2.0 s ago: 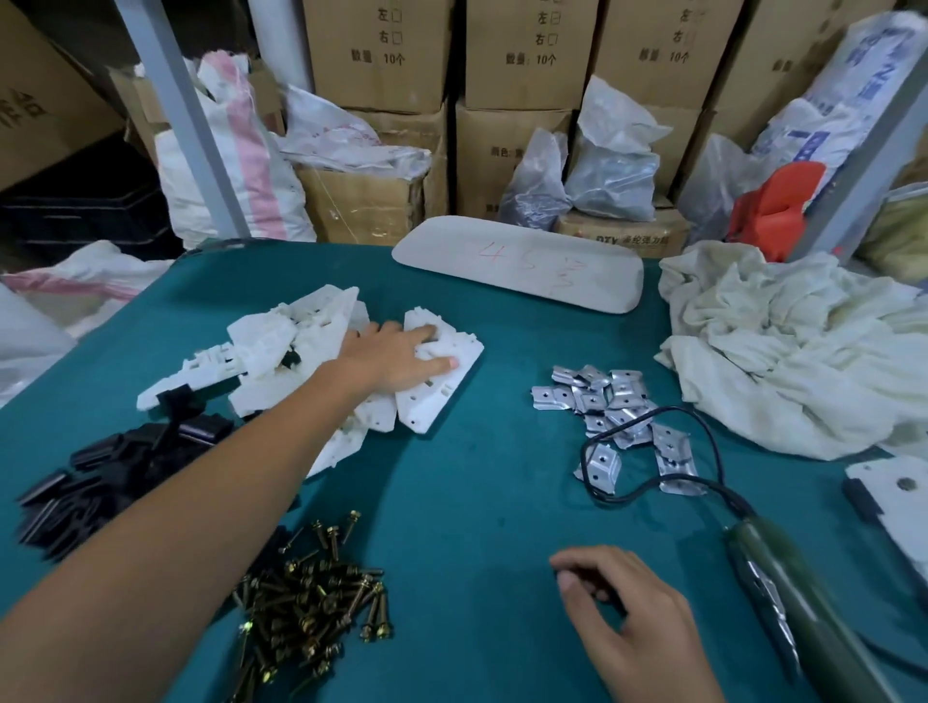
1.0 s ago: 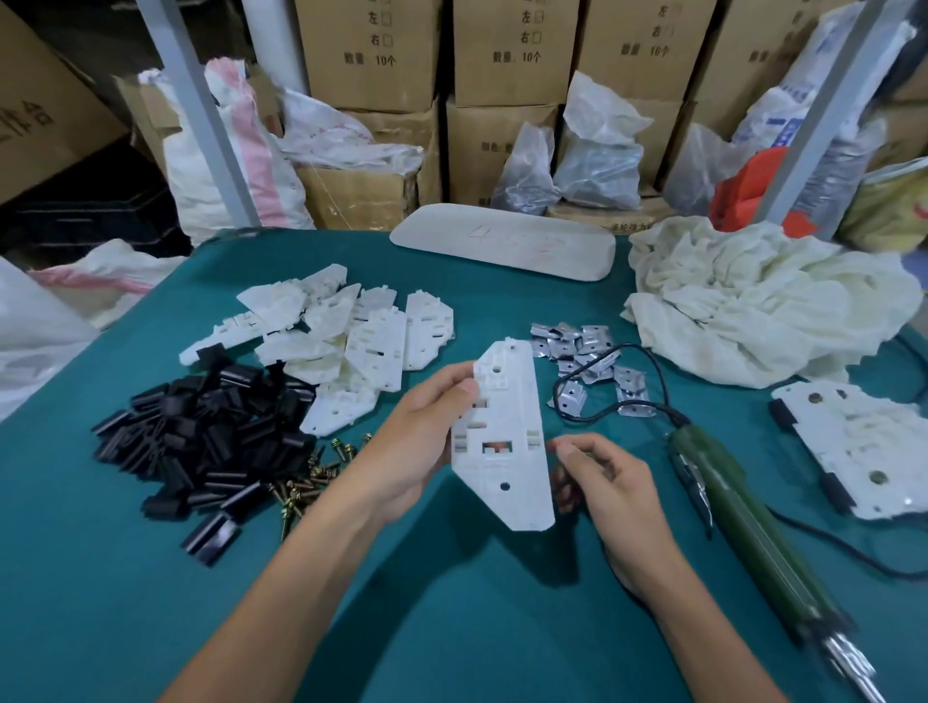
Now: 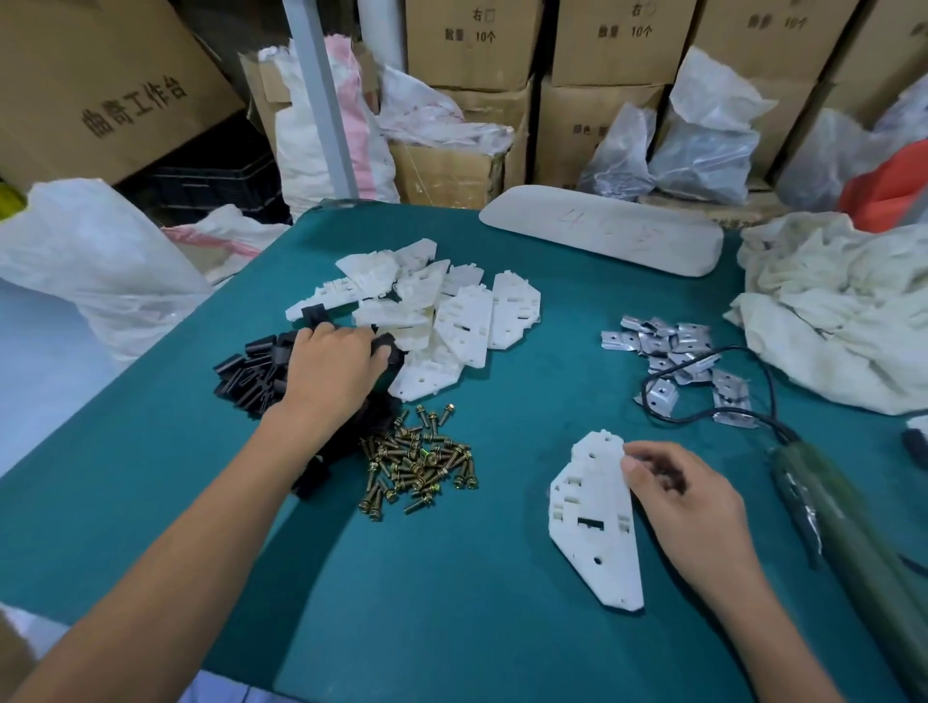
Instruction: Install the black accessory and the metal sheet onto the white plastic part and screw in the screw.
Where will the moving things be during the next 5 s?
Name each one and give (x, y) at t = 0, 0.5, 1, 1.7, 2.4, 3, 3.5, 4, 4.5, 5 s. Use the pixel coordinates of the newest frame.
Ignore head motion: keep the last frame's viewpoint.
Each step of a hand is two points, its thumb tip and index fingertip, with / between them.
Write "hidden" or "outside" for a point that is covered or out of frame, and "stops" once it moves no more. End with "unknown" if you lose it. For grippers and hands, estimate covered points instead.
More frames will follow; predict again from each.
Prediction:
white plastic plate: (596, 519) (596, 519) (606, 517) (601, 503) (610, 527) (597, 484) (588, 485) (601, 517) stops
black plastic clip: hidden (613, 452) (664, 440) (642, 451) (622, 437) (605, 425) (597, 430) (617, 460) stops
black plastic clip: hidden (547, 440) (503, 423) (513, 434) (513, 434) (667, 496) (613, 528) (625, 566) stops
silver metal sheet: (658, 397) (658, 397) (658, 397) (658, 397) (658, 397) (658, 397) (658, 397) (658, 397) (654, 401) (666, 484)
left hand: (379, 341)/(360, 349) (600, 440)/(569, 436) (637, 492)/(569, 462) (592, 458)/(594, 423) (595, 463)/(597, 431) (582, 439)/(572, 407) (571, 444)/(559, 403) (583, 469)/(576, 427) (581, 467)/(574, 425) (583, 451)/(577, 417)
right hand: (625, 461)/(623, 456) (623, 446)/(610, 430) (660, 451)/(651, 415) (641, 449)/(619, 428) (535, 395)/(534, 383) (673, 484)/(650, 469) (616, 528)/(618, 516) (681, 399)/(671, 402) (676, 386)/(690, 393) (662, 464)/(674, 479)

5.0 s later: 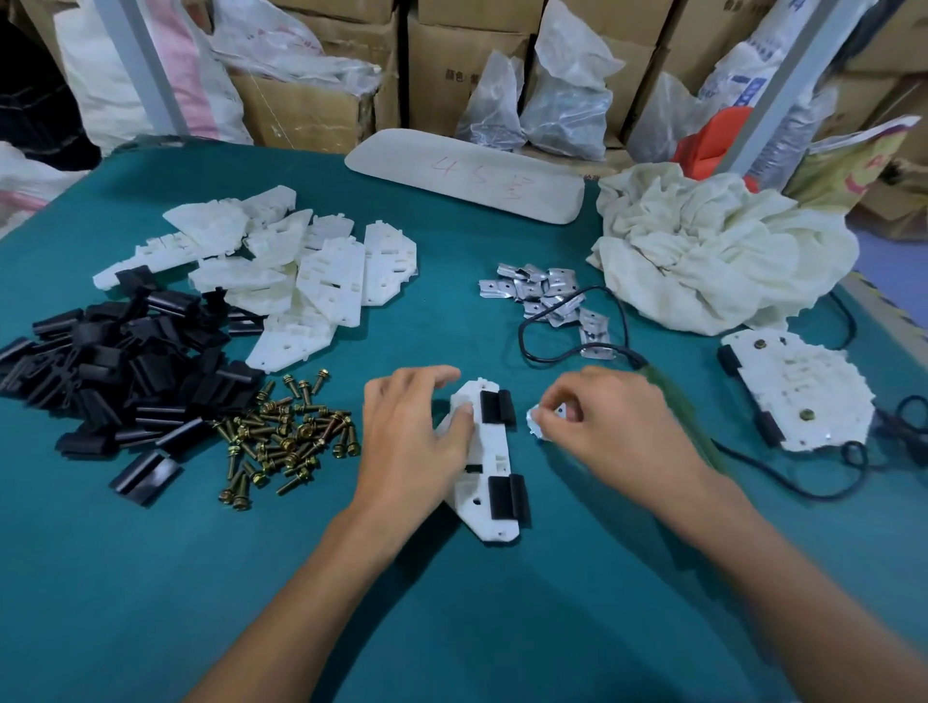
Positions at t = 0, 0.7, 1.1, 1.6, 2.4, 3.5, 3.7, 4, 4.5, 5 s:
white plastic plate: (483, 464) (475, 465) (475, 465) (475, 465) (485, 438) (475, 441) (479, 454) stops
black plastic clip: (496, 407) (506, 414) (511, 408) (508, 394) (521, 375) (511, 374) (507, 399) stops
silver metal sheet: (542, 420) (490, 394) (478, 399) (476, 396) (492, 378) (479, 375) (478, 396) stops
silver metal sheet: (496, 288) (496, 288) (496, 288) (496, 288) (496, 288) (496, 288) (496, 288) (498, 289) (476, 322) (452, 357)
left hand: (465, 401)/(458, 368) (488, 403)/(475, 316) (471, 409)/(461, 323) (475, 413)/(464, 337) (487, 396)/(462, 349) (462, 383)/(482, 409) (458, 345)/(454, 362) (491, 303)/(486, 271) (459, 335)/(479, 282) (441, 382)/(436, 307)
right hand: (538, 402)/(549, 415) (558, 363)/(549, 374) (532, 398)/(509, 396) (506, 397)/(506, 387) (512, 380)/(522, 367) (511, 399)/(509, 361) (516, 396)/(515, 370) (533, 366)/(534, 357) (538, 359)/(536, 356) (538, 391)/(529, 390)

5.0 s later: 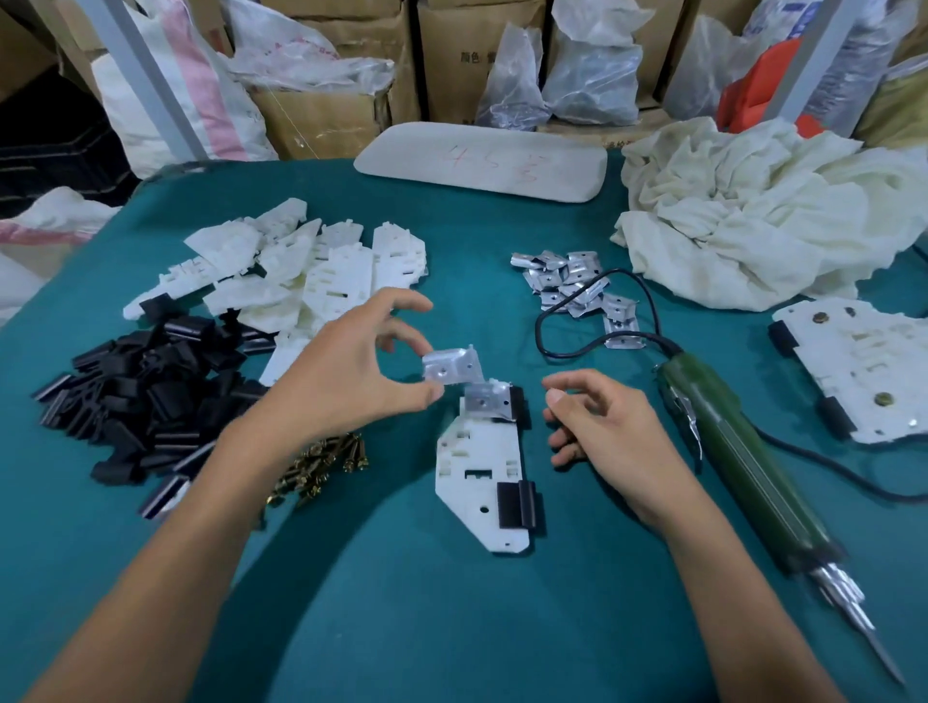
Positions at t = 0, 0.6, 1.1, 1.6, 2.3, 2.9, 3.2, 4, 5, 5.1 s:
white plastic plate: (483, 471) (483, 471) (461, 355) (465, 356) (458, 366) (511, 397) (499, 426) (489, 427) stops
black plastic clip: (519, 406) (519, 406) (497, 294) (501, 297) (484, 317) (449, 424) (433, 472) stops
black plastic clip: (516, 504) (533, 494) (512, 393) (514, 401) (501, 391) (528, 436) (539, 456) stops
silver metal sheet: (489, 401) (489, 401) (466, 294) (476, 295) (459, 316) hidden hidden hidden hidden hidden
silver metal sheet: (452, 365) (494, 506) (482, 398) (482, 408) (460, 392) hidden hidden hidden hidden hidden
brass screw: hidden hidden hidden hidden hidden hidden hidden (413, 365) (527, 407) (523, 409)
left hand: (441, 393)/(431, 314) (493, 533)/(496, 432) (471, 420)/(462, 359) (474, 425)/(455, 349) (436, 403)/(438, 349) (466, 393)/(468, 373) (477, 382)/(475, 389) (318, 391)/(314, 397) (435, 430)/(447, 420) (430, 432)/(442, 420)
right hand: (553, 392)/(542, 393) (531, 496)/(527, 488) (500, 401)/(504, 374) (512, 404)/(508, 380) (494, 420)/(492, 370) (565, 393)/(535, 393) (552, 347)/(541, 330) (425, 376)/(434, 366) (533, 415)/(527, 411) (529, 419)/(523, 414)

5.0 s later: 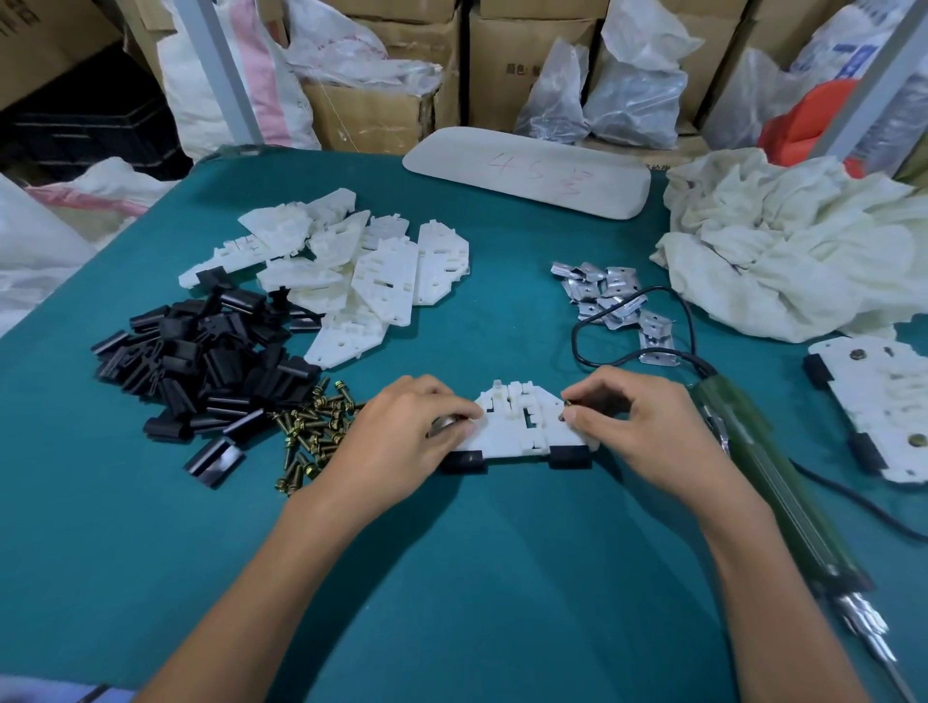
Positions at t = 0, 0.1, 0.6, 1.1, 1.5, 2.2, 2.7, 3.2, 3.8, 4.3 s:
brass screw: (567, 407) (562, 409) (562, 413) (562, 417) (562, 421) (562, 421) (562, 421) (562, 424) stops
green electric screwdriver: (783, 486) (783, 486) (783, 486) (783, 486) (786, 503) (745, 423) (739, 248) (669, 250) (632, 252) (654, 243)
left hand: (474, 420)/(485, 412) (469, 421)/(480, 412) (473, 424)/(478, 417) (474, 422)/(479, 396) (469, 378)/(480, 389) (541, 469)/(513, 378) (531, 479)/(506, 379) (545, 471)/(515, 380) stops
right hand: (569, 416)/(565, 411) (564, 420)/(559, 414) (556, 410)/(573, 413) (564, 411)/(574, 419) (698, 410)/(714, 378) (781, 374)/(714, 386) (659, 235)/(659, 271) (604, 251)/(614, 284) (582, 277)/(586, 297) (630, 248)/(623, 281)

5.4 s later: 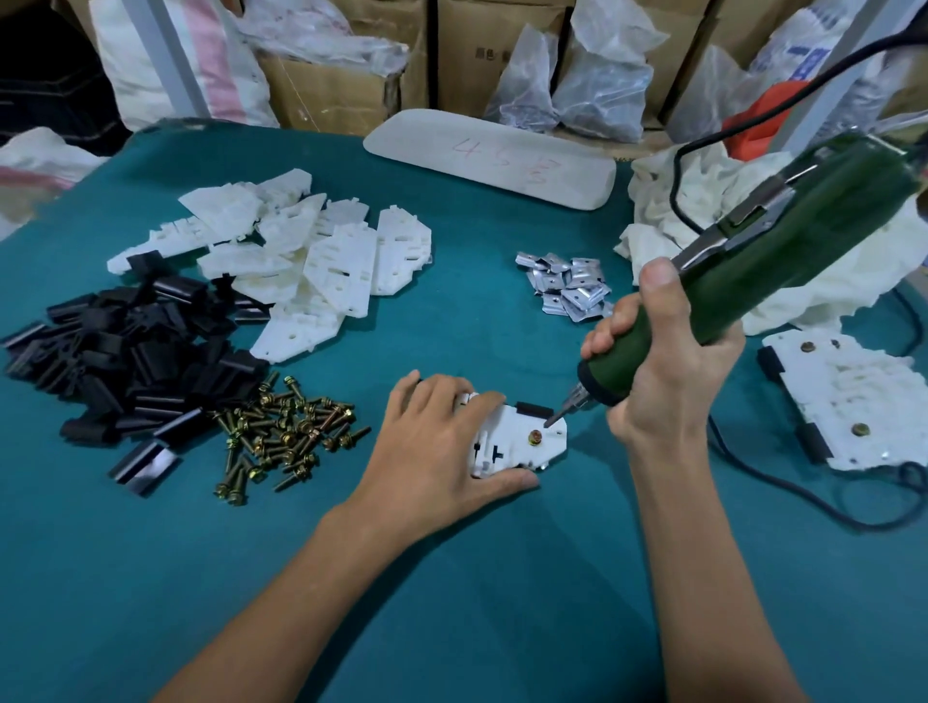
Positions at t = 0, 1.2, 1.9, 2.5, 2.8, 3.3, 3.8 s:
white plastic plate: (500, 438) (496, 438) (494, 437) (484, 419) (454, 375) (512, 370) (823, 395)
black plastic clip: (534, 412) (525, 410) (530, 411) (518, 387) (491, 325) (653, 340) (747, 349)
brass screw: (535, 438) (521, 439) (530, 437) (517, 411) (475, 352) (497, 325) (776, 334)
green electric screwdriver: (742, 271) (641, 248) (665, 250) (616, 429) (573, 420) (650, 469) (650, 469)
left hand: (538, 473)/(496, 400) (535, 467)/(499, 396) (531, 462)/(498, 399) (522, 442)/(492, 384) (486, 391)/(484, 351) (546, 360)/(540, 353) (511, 442)/(514, 427)
right hand: (641, 264)/(640, 291) (544, 297)/(559, 320) (602, 259)/(589, 295) (582, 411)/(610, 423) (529, 451)/(545, 397) (498, 459)/(521, 382) (818, 376)/(840, 356)

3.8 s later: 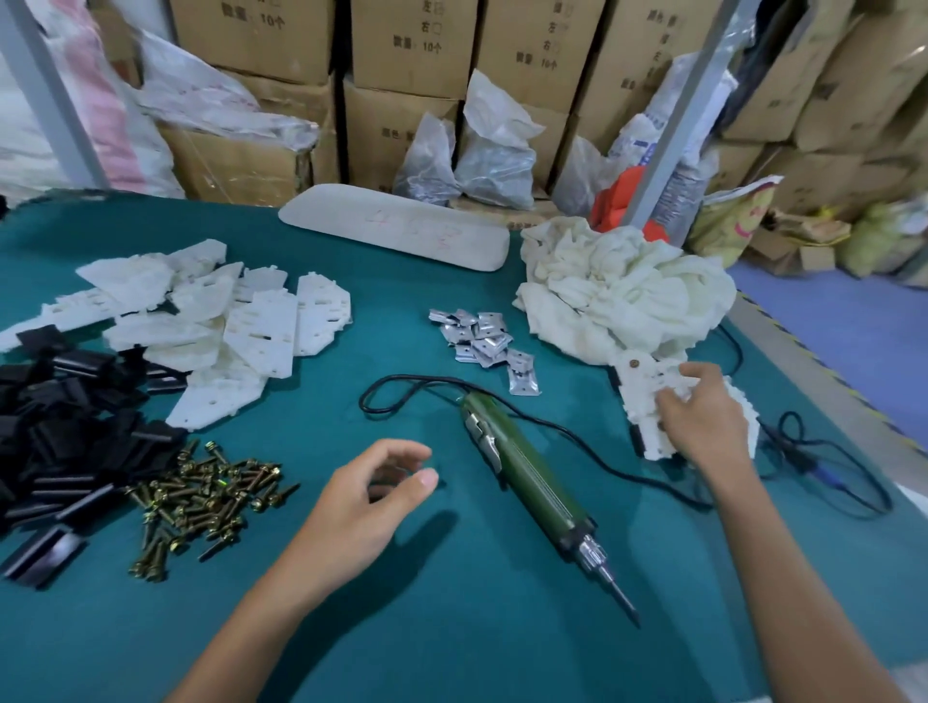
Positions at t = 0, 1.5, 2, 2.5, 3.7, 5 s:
white plastic plate: (670, 407) (649, 405) stops
white plastic plate: (262, 332) (408, 436) (410, 503) (411, 501) (416, 499) (403, 486)
black plastic clip: hidden hidden hidden (95, 373) (439, 419) (413, 429)
left hand: (431, 476)/(433, 462) (411, 435)/(414, 423) (132, 356)/(116, 336) (115, 387)/(106, 361) (428, 467)/(369, 457) (409, 442)/(384, 422)
right hand: (665, 394)/(679, 376) (463, 406)/(453, 394) (421, 461)/(415, 455) (423, 460)/(415, 456) (450, 420)/(430, 396) (418, 422)/(421, 404)

